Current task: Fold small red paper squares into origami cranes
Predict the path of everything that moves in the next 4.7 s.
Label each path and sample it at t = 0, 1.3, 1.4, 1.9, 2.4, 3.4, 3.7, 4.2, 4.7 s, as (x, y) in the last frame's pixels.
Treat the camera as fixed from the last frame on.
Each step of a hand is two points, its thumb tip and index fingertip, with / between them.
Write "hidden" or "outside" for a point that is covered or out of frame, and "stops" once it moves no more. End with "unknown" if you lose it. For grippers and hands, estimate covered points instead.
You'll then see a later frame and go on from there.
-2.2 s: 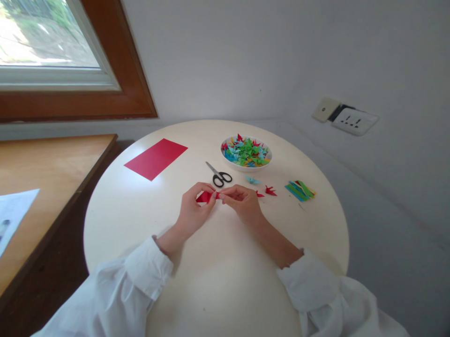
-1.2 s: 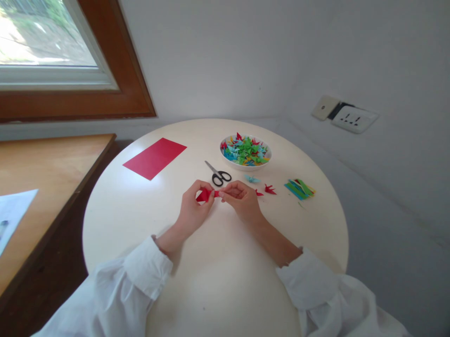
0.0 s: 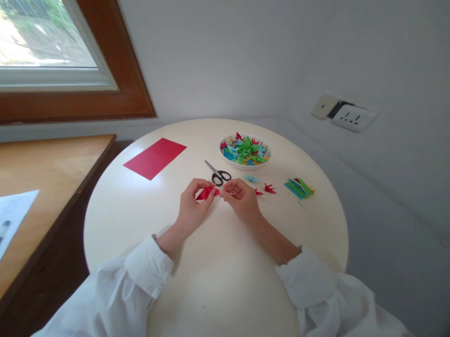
partly folded red paper crane: (207, 193) (220, 190) (220, 190) (218, 189) (217, 187) (219, 191) (216, 190) stops
left hand: (214, 191)/(211, 188) (221, 194)/(214, 185) (220, 193)/(214, 184) (218, 192)/(211, 182) (214, 190)/(208, 181) (223, 194)/(215, 188) (223, 192)/(221, 190) (222, 192)/(219, 195) (219, 190)/(215, 193)
right hand: (219, 192)/(225, 190) (222, 189)/(219, 191) (223, 189)/(218, 192) (221, 191)/(215, 192) (220, 194)/(213, 194) (222, 194)/(225, 195) (221, 194)/(221, 193) stops

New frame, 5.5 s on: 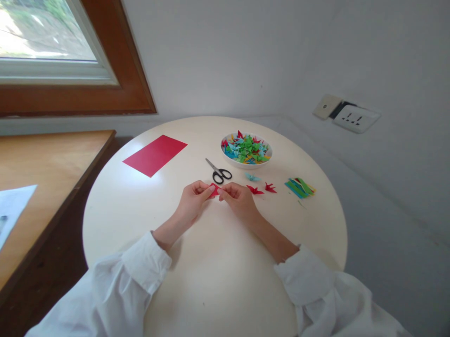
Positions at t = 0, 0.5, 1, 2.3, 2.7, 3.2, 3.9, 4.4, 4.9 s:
partly folded red paper crane: (214, 191) (215, 192) (216, 195) (215, 192) (215, 193) (220, 189) (223, 190) (225, 189) (229, 188)
left hand: (218, 187)/(212, 192) (219, 188)/(217, 195) (217, 189)/(216, 192) (217, 188)/(217, 191) (220, 191)/(218, 195) (222, 190)/(221, 192) (220, 195)/(222, 193) (217, 190)/(217, 193) (221, 192)/(218, 192)
right hand: (219, 191)/(220, 195) (218, 192)/(220, 199) (215, 197)/(218, 203) (219, 190)/(220, 196) (220, 190)/(219, 196) (224, 186)/(223, 190) (224, 184)/(224, 187) (220, 192)/(220, 187) (225, 189)/(224, 188)

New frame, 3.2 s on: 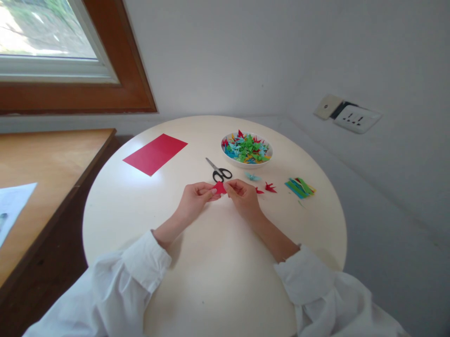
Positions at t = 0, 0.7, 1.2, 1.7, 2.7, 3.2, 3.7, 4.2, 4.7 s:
partly folded red paper crane: (220, 188) (224, 189) (226, 188) stops

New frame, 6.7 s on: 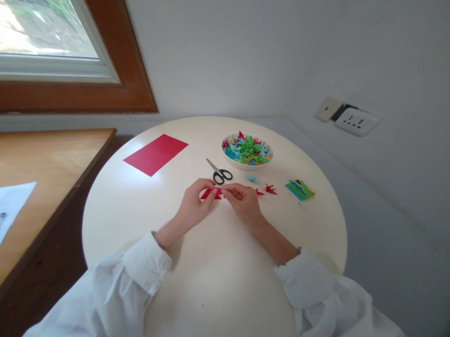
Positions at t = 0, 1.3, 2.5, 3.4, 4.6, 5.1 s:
right hand: (221, 191)/(219, 191) (220, 192)/(223, 193) (221, 190)/(224, 185) (220, 192)/(219, 188) (221, 190)/(224, 177) (220, 191)/(218, 187)

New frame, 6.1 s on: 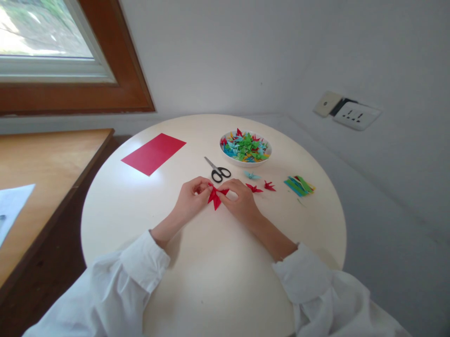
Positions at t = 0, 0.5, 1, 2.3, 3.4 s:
partly folded red paper crane: (217, 196) (222, 191) (227, 191) stops
left hand: (210, 192)/(214, 192) (213, 195)/(216, 191) (219, 190)/(218, 195) (219, 192)/(219, 189) (221, 194)/(219, 189)

